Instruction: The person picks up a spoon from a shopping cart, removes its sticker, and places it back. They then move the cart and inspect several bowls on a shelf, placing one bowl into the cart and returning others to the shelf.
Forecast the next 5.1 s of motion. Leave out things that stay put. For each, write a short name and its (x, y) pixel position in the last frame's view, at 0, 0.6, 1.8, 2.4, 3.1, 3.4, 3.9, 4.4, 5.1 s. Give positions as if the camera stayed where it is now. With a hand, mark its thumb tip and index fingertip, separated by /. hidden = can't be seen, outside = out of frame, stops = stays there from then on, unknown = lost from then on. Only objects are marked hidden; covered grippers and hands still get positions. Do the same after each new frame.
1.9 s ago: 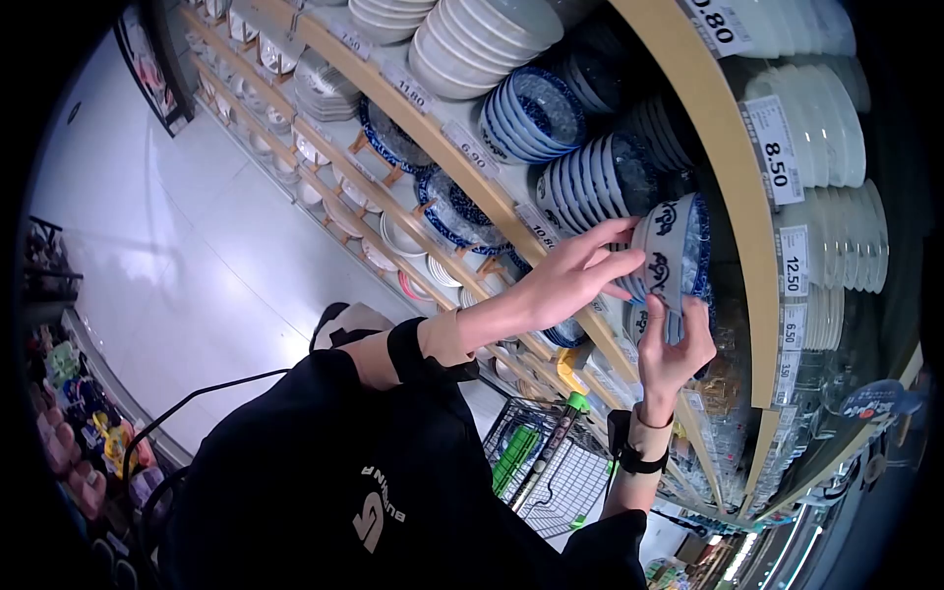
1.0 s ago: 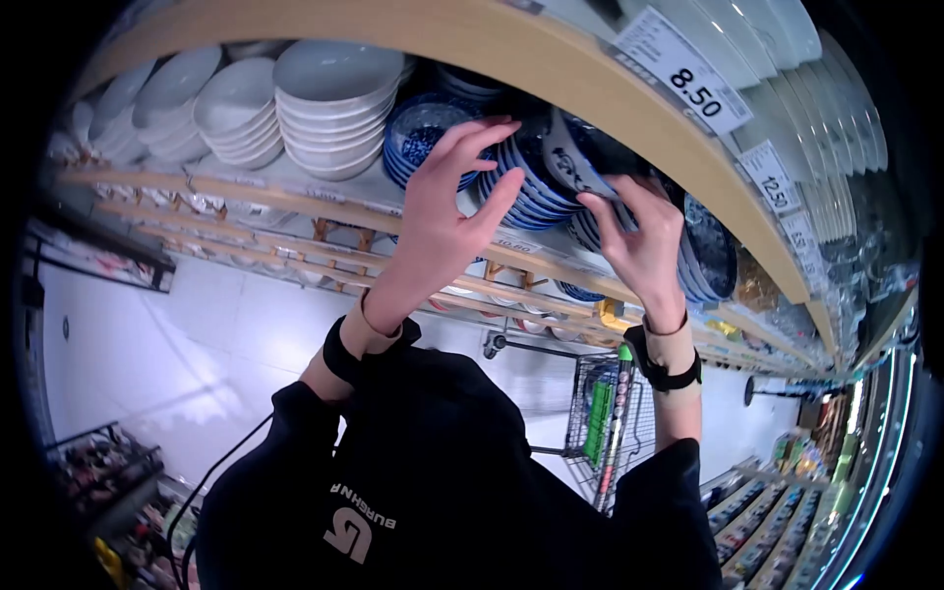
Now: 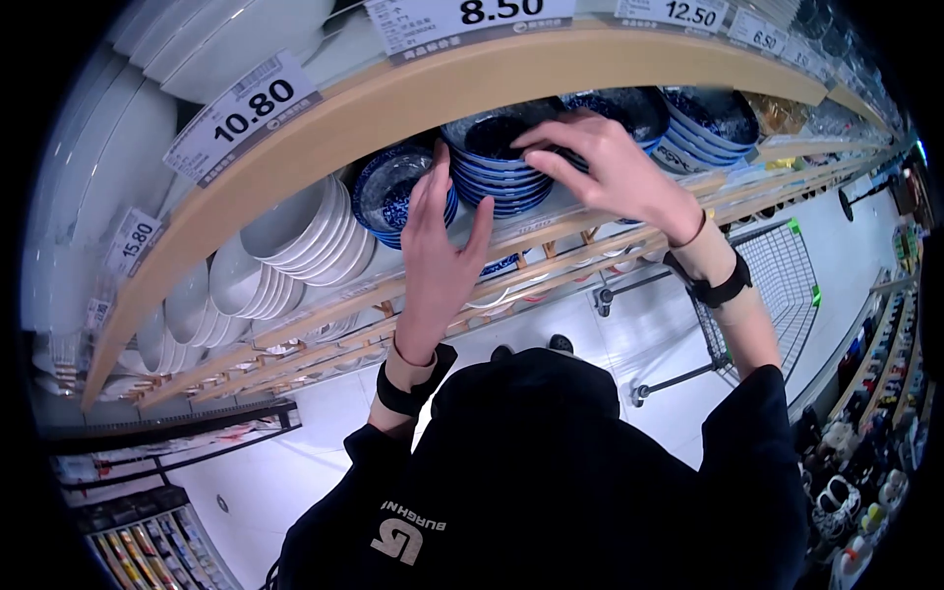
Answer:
blue and white patterned bowl: (501, 134) (502, 133) (534, 126) (530, 121) (496, 132) (491, 136) (511, 130) stops
left hand: (487, 204)/(443, 150) (488, 198)/(457, 146) (561, 165)/(553, 145) (554, 163)/(552, 137) (444, 185)/(434, 145) (461, 193)/(439, 150) (428, 126)/(433, 112) (432, 116)/(432, 92) (440, 102)/(445, 91)
right hand: (534, 161)/(528, 145) (560, 155)/(555, 134) (561, 205)/(574, 159) (571, 190)/(586, 152) (486, 181)/(489, 158) (491, 180)/(491, 149) (560, 199)/(579, 152) (540, 209)/(578, 156) (517, 221)/(571, 166)

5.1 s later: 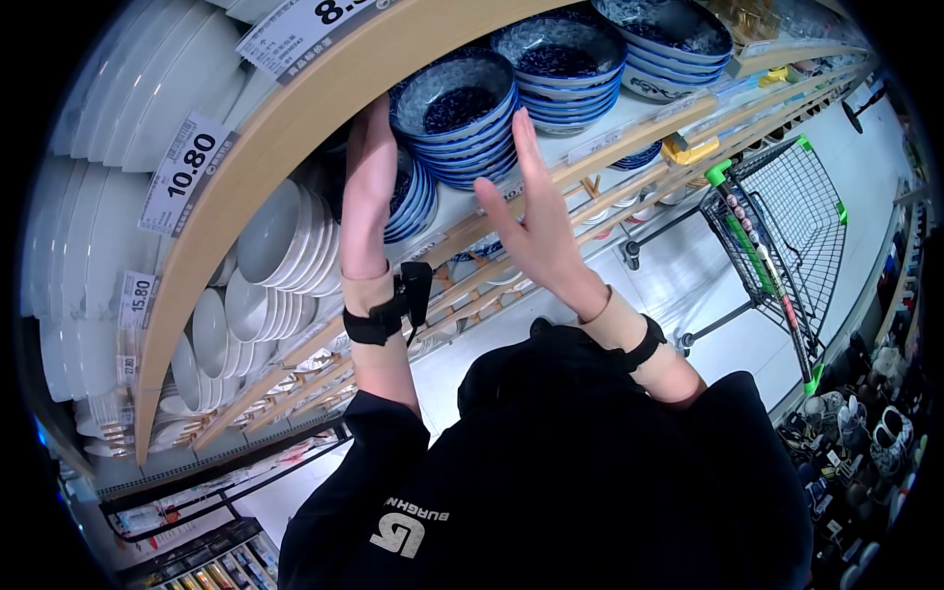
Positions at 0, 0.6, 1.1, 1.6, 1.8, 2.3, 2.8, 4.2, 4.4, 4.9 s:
stack of blue patterned bowls: (468, 153) (468, 153) (468, 153) (468, 153) (468, 153) (468, 153) (468, 153) (468, 153) (468, 153) (480, 132)
left hand: (373, 96)/(385, 84) (455, 132)/(455, 126) (368, 107)/(365, 94) (369, 104)/(375, 106) (377, 100)/(374, 104) (387, 103)/(392, 105) (388, 101)/(388, 103) (401, 87)/(380, 85) (457, 119)/(397, 84) (506, 158)/(482, 107)
right hand: (480, 188)/(524, 118) (488, 178)/(521, 108) (488, 181)/(526, 110) (496, 171)/(525, 105) (498, 187)/(529, 122) (497, 176)/(521, 106) (499, 192)/(525, 130) (484, 185)/(530, 108) (500, 185)/(545, 116) (486, 184)/(532, 115)

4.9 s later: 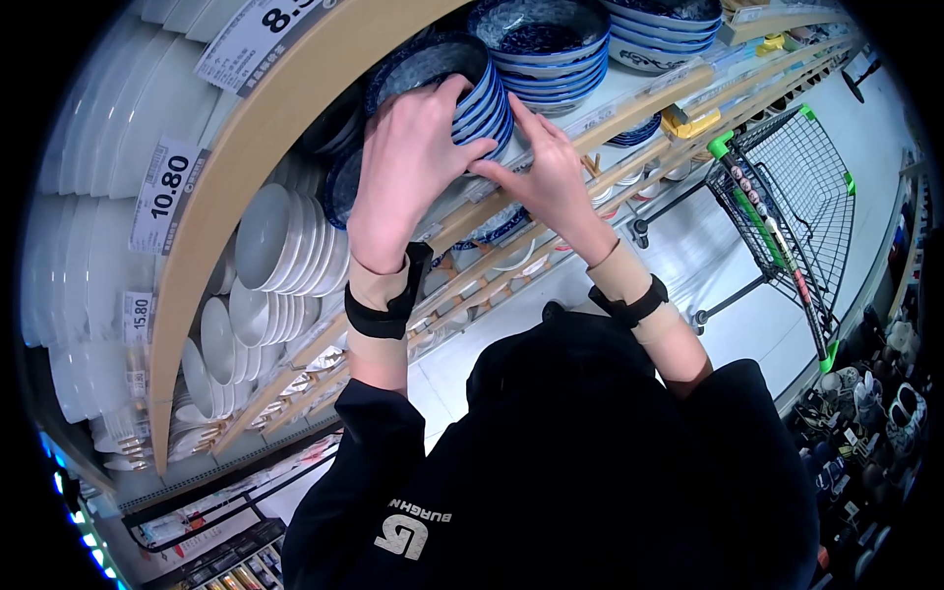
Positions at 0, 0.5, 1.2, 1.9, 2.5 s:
blue and white patterned bowl: (428, 77) (429, 75) (436, 90) (435, 89) (395, 103)
stack of blue patterned bowls: (465, 118) (467, 117) (459, 140) (452, 139) (421, 155)
left hand: (491, 142)/(461, 92) (493, 137)/(465, 84) (469, 186)/(413, 172) (469, 195)/(421, 176) (472, 197)/(420, 175)
right hand: (474, 171)/(516, 96) (480, 164)/(516, 97) (513, 136)/(506, 102) (510, 140)/(505, 106) (416, 149)/(413, 132)

